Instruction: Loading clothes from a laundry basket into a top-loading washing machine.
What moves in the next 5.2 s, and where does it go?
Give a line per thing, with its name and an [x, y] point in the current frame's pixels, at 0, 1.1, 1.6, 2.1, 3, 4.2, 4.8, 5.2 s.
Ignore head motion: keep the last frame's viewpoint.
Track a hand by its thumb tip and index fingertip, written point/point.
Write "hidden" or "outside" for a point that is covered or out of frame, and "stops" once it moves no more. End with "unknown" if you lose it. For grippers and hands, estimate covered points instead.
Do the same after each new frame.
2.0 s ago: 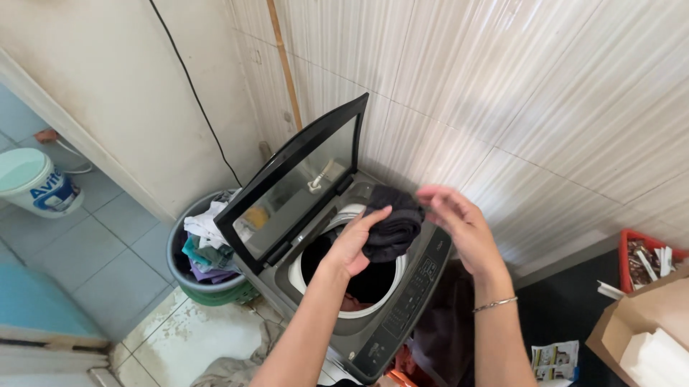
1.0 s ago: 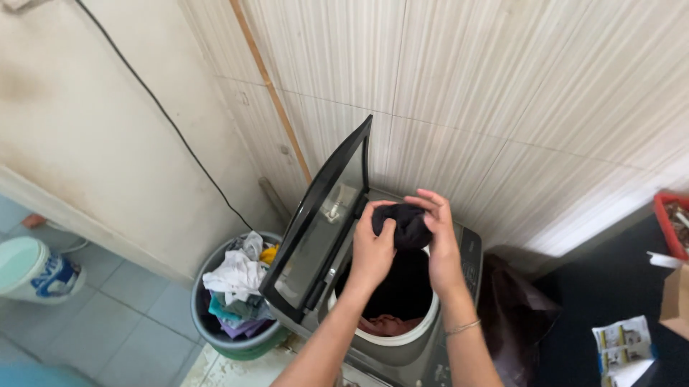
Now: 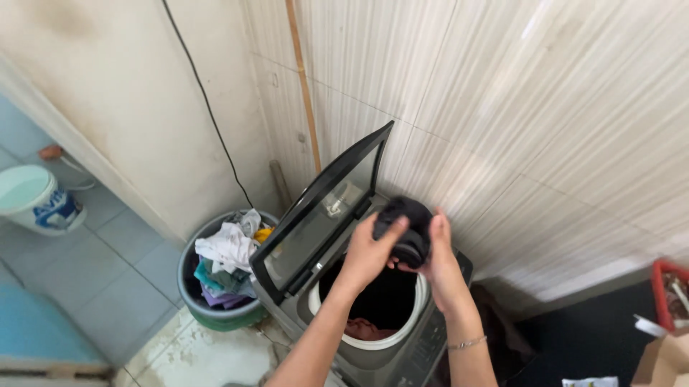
black underwear: [407, 231] [417, 274] [393, 258] [403, 262] [406, 270] [408, 253] [375, 231] [373, 229]
left hand: [408, 224]/[404, 224] [415, 253]/[407, 245] [393, 235]/[391, 230] [374, 255]/[377, 252] [380, 237]/[386, 220] [388, 230]/[390, 219] [361, 217]/[364, 205] [366, 195]/[371, 198]
right hand: [442, 220]/[423, 214] [424, 251]/[426, 237] [424, 240]/[429, 234] [434, 238]/[444, 239] [405, 297]/[422, 241] [456, 260]/[443, 237] [424, 237]/[432, 233] [418, 246]/[426, 245]

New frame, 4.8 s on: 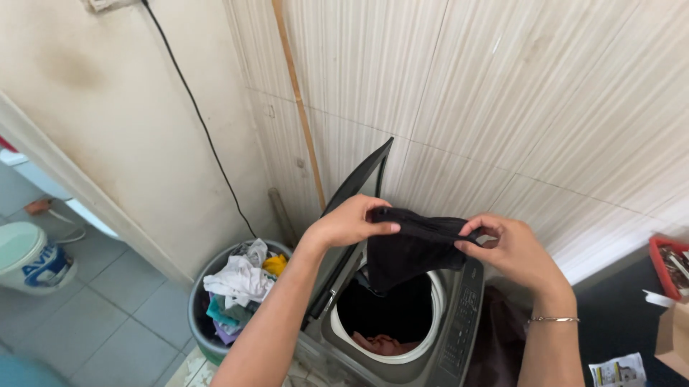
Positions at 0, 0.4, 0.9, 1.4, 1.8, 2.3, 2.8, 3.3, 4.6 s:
black underwear: [411, 245] [410, 243] [430, 254] [460, 242] [459, 251] [437, 242] [431, 230] [423, 239] [457, 261]
left hand: [396, 233]/[395, 222] [401, 212]/[403, 214] [419, 213]/[413, 232] [465, 226]/[444, 215] [452, 226]/[441, 219] [400, 222]/[448, 234] [424, 233]/[425, 230] [421, 229]/[421, 243] [452, 268]/[449, 255]
right hand: [459, 245]/[465, 240] [455, 254]/[462, 252] [476, 230]/[479, 227] [472, 227]/[466, 197] [458, 228]/[446, 216] [453, 239]/[440, 213] [446, 220]/[443, 212] [436, 234]/[424, 238] [472, 209]/[474, 236]

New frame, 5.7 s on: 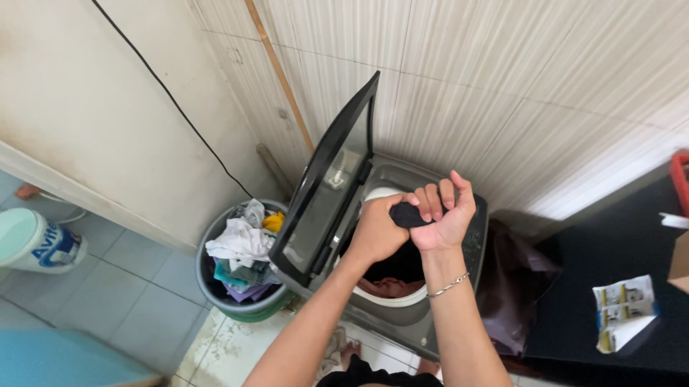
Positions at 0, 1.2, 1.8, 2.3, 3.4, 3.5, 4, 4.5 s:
black underwear: [407, 215] [429, 203] [435, 180] [404, 189] [412, 210] [404, 199] [423, 175] [457, 205]
left hand: [408, 223]/[411, 208] [448, 191]/[448, 163] [468, 162]/[462, 175] [376, 154]/[392, 145] [400, 199]/[404, 190] [400, 189]/[406, 181] [404, 167]/[418, 163] [398, 173]/[396, 159]
right hand: [456, 174]/[452, 207] [419, 228]/[404, 208] [416, 208]/[422, 201] [406, 218]/[397, 186] [430, 188]/[454, 165] [426, 185]/[456, 164] [419, 204]/[432, 154] [505, 151]/[494, 156]

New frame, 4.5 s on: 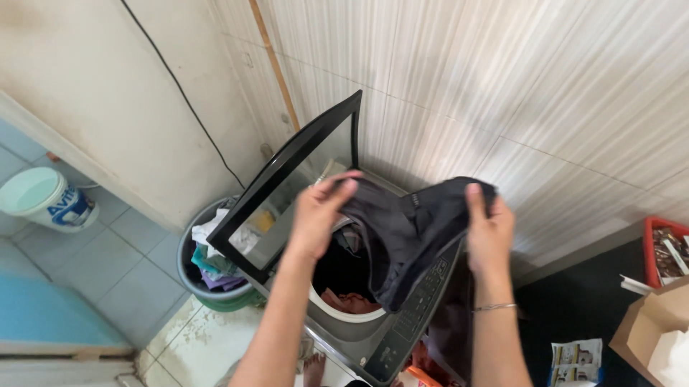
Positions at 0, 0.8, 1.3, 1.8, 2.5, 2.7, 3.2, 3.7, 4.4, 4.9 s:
black underwear: [411, 231] [390, 214] [367, 203] [347, 214] [391, 206] [396, 214] [410, 214] [379, 186] [364, 193] [380, 203]
left hand: [355, 189]/[359, 175] [373, 171]/[364, 133] [366, 175]/[369, 161] [342, 174]/[358, 163] [368, 221]/[375, 198] [360, 226]/[373, 201] [379, 201]/[402, 194] [371, 161]/[370, 140] [361, 192]/[368, 159] [350, 183]/[388, 214]
right hand: [471, 188]/[462, 191] [420, 173]/[417, 164] [377, 187]/[387, 177] [367, 188]/[368, 178] [400, 165]/[406, 158] [446, 163]/[448, 159] [444, 158]/[444, 159] [404, 147]/[415, 142] [373, 165]/[377, 161] [388, 187]/[396, 168]

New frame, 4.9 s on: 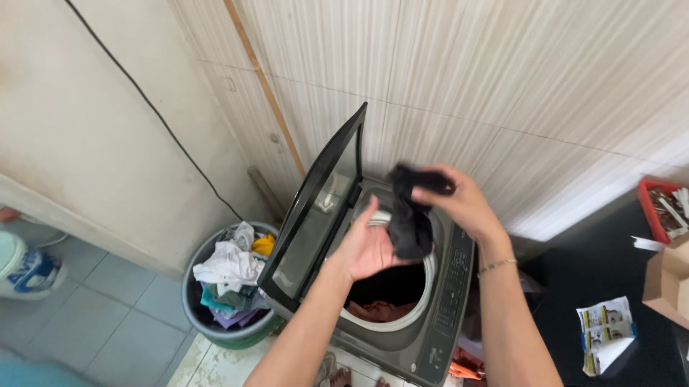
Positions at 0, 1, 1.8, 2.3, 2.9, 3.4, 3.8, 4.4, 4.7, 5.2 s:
black underwear: [411, 211] [411, 198] [422, 214] [420, 223] [425, 221] [404, 206] [397, 199] [407, 178] [400, 186] [432, 204]
left hand: [379, 196]/[422, 219] [404, 179]/[407, 191] [420, 189]/[416, 196] [411, 203]/[408, 192] [428, 226]/[420, 188] [397, 187]/[393, 184] [383, 176]/[381, 181] [398, 188]/[368, 158] [374, 188]/[392, 183] [416, 204]/[408, 187]
right hand: [417, 193]/[419, 173] [425, 181]/[413, 191] [432, 189]/[424, 198] [449, 186]/[429, 185] [434, 201]/[433, 196] [411, 207]/[411, 190] [423, 183]/[435, 172] [415, 157]/[423, 139] [406, 164]/[407, 148] [453, 172]/[436, 176]

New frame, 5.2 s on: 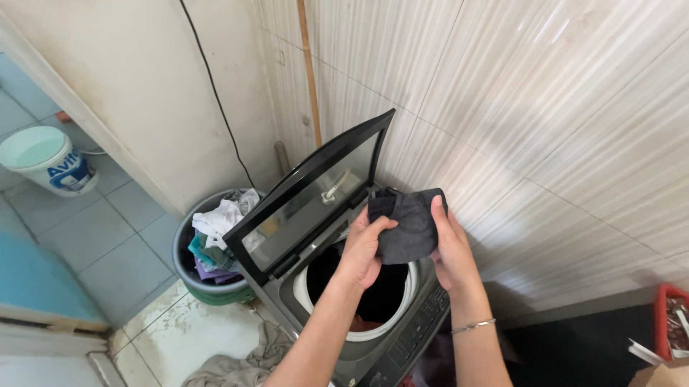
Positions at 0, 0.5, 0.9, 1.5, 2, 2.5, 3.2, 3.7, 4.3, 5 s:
black underwear: [409, 226] [390, 217] [385, 214] [378, 217] [376, 201] [408, 226] [388, 221] [388, 202] [373, 212] [391, 223]
left hand: [392, 220]/[392, 202] [382, 186]/[378, 202] [376, 189]/[367, 178] [365, 187]/[379, 181] [367, 177]/[370, 162] [380, 192]/[379, 185] [386, 205]/[361, 155] [372, 230]/[389, 236] [373, 201]/[375, 201] [404, 248]/[391, 210]
right hand: [439, 201]/[425, 200] [407, 191]/[400, 196] [423, 203]/[413, 197] [405, 219]/[415, 215] [383, 219]/[411, 182] [456, 217]/[460, 210] [408, 200]/[414, 175] [401, 175]/[414, 158] [384, 201]/[388, 201] [397, 215]/[400, 215]

